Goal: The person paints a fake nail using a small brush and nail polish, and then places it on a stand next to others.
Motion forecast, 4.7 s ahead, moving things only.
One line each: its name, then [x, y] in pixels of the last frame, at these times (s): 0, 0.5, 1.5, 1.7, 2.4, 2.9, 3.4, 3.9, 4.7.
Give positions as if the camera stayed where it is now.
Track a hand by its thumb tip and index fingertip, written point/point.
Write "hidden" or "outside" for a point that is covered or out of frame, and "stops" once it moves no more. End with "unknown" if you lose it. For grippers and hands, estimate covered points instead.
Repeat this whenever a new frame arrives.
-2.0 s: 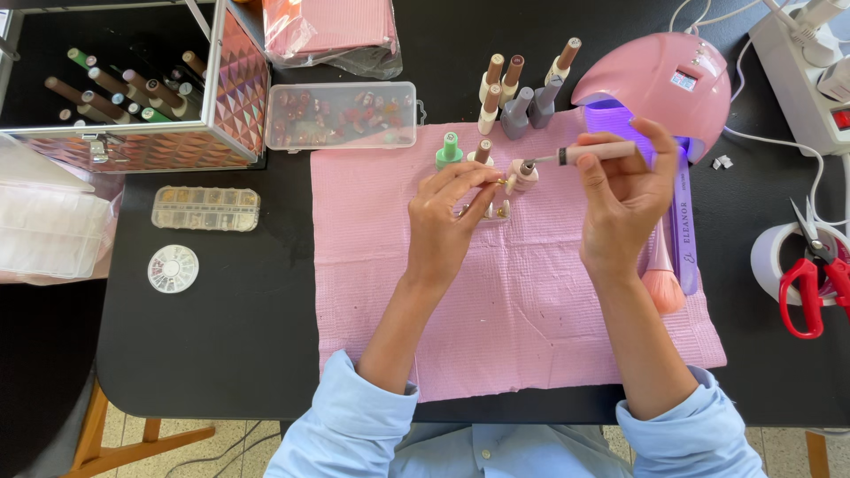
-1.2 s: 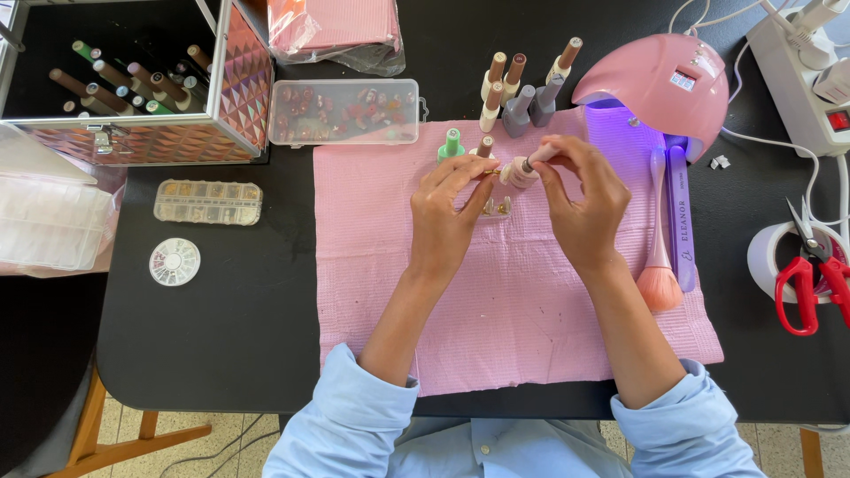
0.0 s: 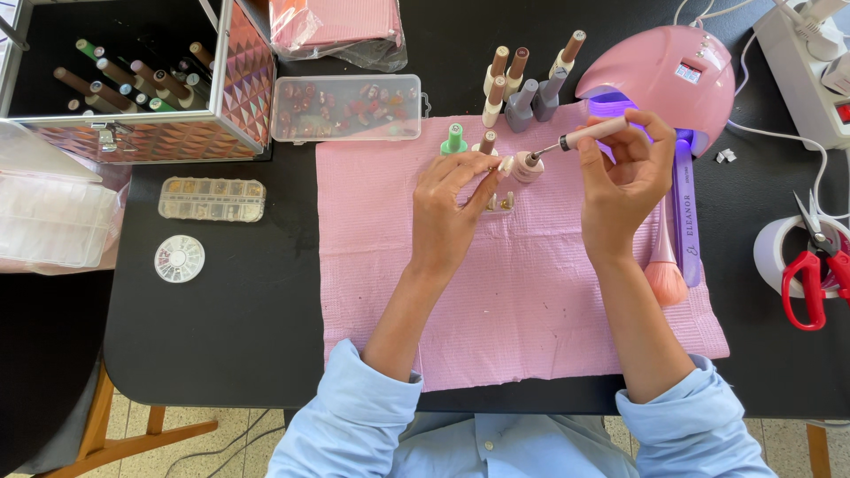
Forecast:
pale pink nail polish brush cap: [592, 133] [608, 129] [581, 143] [584, 143] [586, 142] [583, 143] [574, 145] [590, 137] [575, 145]
right hand: [583, 136]/[630, 112] [605, 131]/[642, 114] [580, 145]/[616, 122] [583, 144]/[621, 121] [584, 146]/[624, 120] [580, 147]/[618, 119] [571, 149]/[608, 120] [590, 143]/[623, 118] [572, 152]/[607, 119]

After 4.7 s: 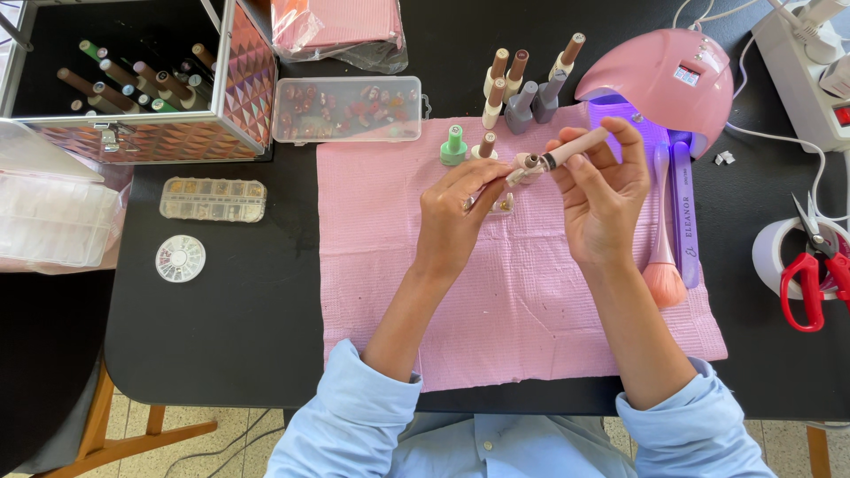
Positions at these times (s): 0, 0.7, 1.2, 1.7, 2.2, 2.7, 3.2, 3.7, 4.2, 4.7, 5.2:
pale pink nail polish brush cap: [575, 147] [581, 149] [585, 148] [608, 136] [552, 147] [545, 151] [565, 144] [594, 137] [553, 150] [568, 150] [612, 132]
right hand: [572, 154]/[607, 122] [576, 160]/[615, 122] [578, 159]/[621, 124] [598, 142]/[652, 126] [547, 150]/[569, 136] [542, 150]/[556, 136] [557, 146]/[586, 126] [584, 138]/[628, 125] [548, 153]/[560, 141] [563, 146]/[584, 134] [605, 131]/[651, 121]

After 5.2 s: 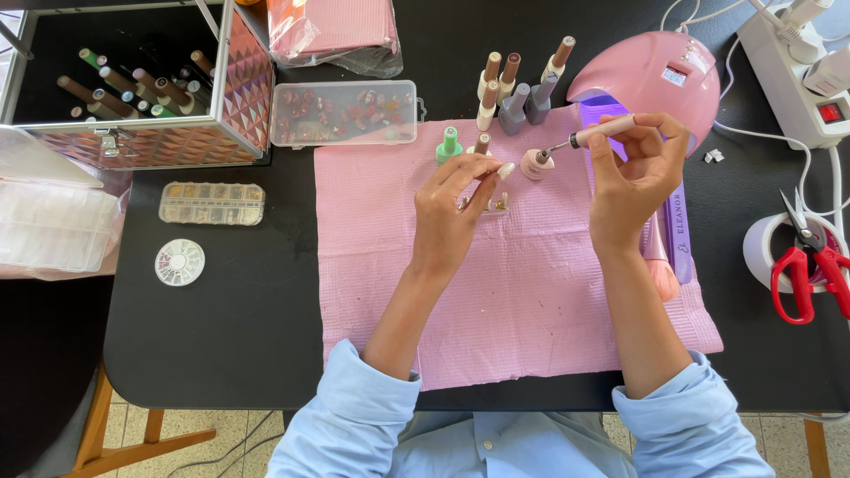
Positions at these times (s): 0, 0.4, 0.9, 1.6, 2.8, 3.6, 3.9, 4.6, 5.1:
pale pink nail polish brush cap: [602, 130] [612, 131] [572, 144] [575, 144] [570, 146] [577, 144] [572, 145] [584, 142] [590, 139]
right hand: [595, 130]/[638, 119] [609, 128]/[642, 123] [574, 147]/[604, 128] [577, 146]/[612, 124] [568, 151]/[603, 126] [577, 147]/[612, 124] [570, 149]/[606, 125] [584, 142]/[619, 122] [590, 143]/[624, 120]

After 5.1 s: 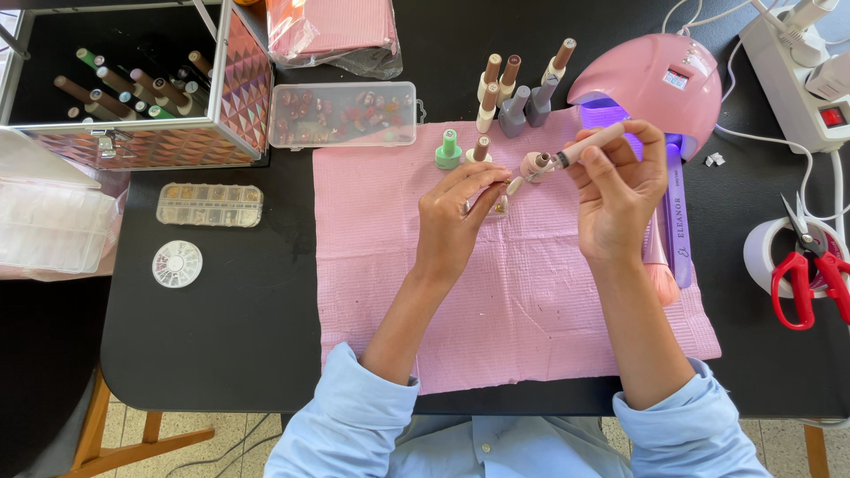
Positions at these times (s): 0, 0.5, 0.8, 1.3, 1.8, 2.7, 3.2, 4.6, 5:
pale pink nail polish brush cap: [591, 143] [570, 153] [589, 145] [577, 152] [573, 152] [609, 138] [555, 151] [606, 138] [572, 152]
right hand: [591, 147]/[625, 124] [570, 158]/[605, 133] [588, 150]/[626, 128] [576, 157]/[615, 132] [571, 159]/[614, 135] [603, 140]/[650, 128] [548, 151]/[566, 137] [605, 136]/[639, 126] [574, 152]/[607, 131]

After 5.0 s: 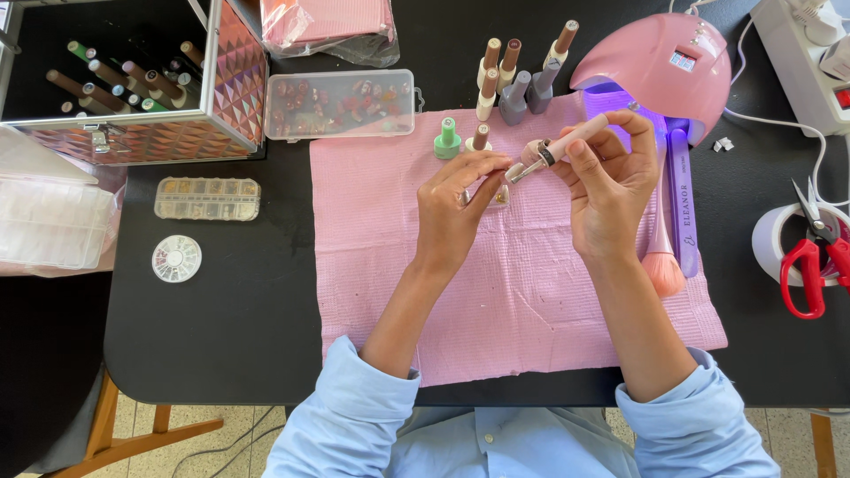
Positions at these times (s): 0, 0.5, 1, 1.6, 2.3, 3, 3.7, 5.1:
pale pink nail polish brush cap: [574, 138] [582, 138] [581, 139] [577, 142] [577, 143] [601, 133] [607, 134] [591, 139]
right hand: [577, 138]/[611, 116] [583, 140]/[626, 117] [579, 144]/[625, 119] [576, 146]/[620, 120] [575, 148]/[620, 123] [598, 136]/[642, 115] [601, 136]/[646, 120] [590, 140]/[633, 120]

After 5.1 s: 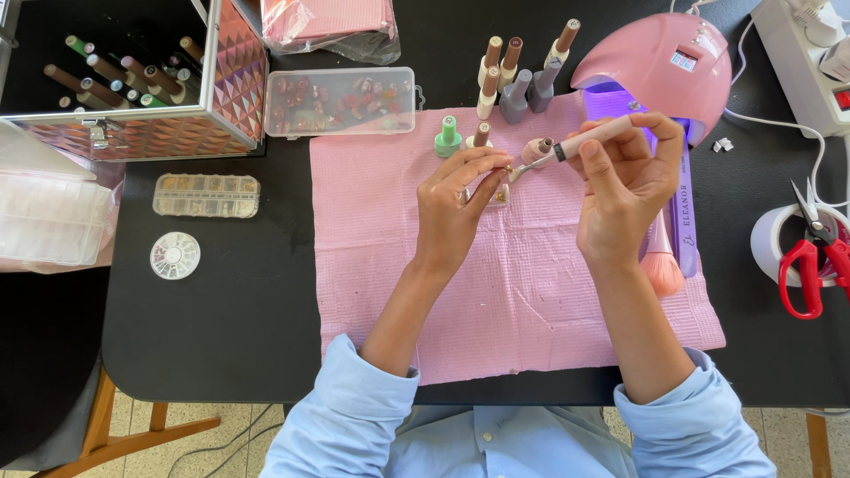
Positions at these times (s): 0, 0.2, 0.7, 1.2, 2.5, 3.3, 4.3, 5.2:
pale pink nail polish brush cap: [592, 138] [594, 136] [577, 145] [606, 131] [610, 129] [585, 140] [590, 139] [596, 137]
right hand: [592, 139]/[635, 119] [591, 134]/[637, 115] [578, 148]/[621, 125] [605, 132]/[645, 115] [609, 129]/[653, 115] [582, 143]/[627, 125] [590, 140]/[635, 122] [593, 138]/[637, 120]

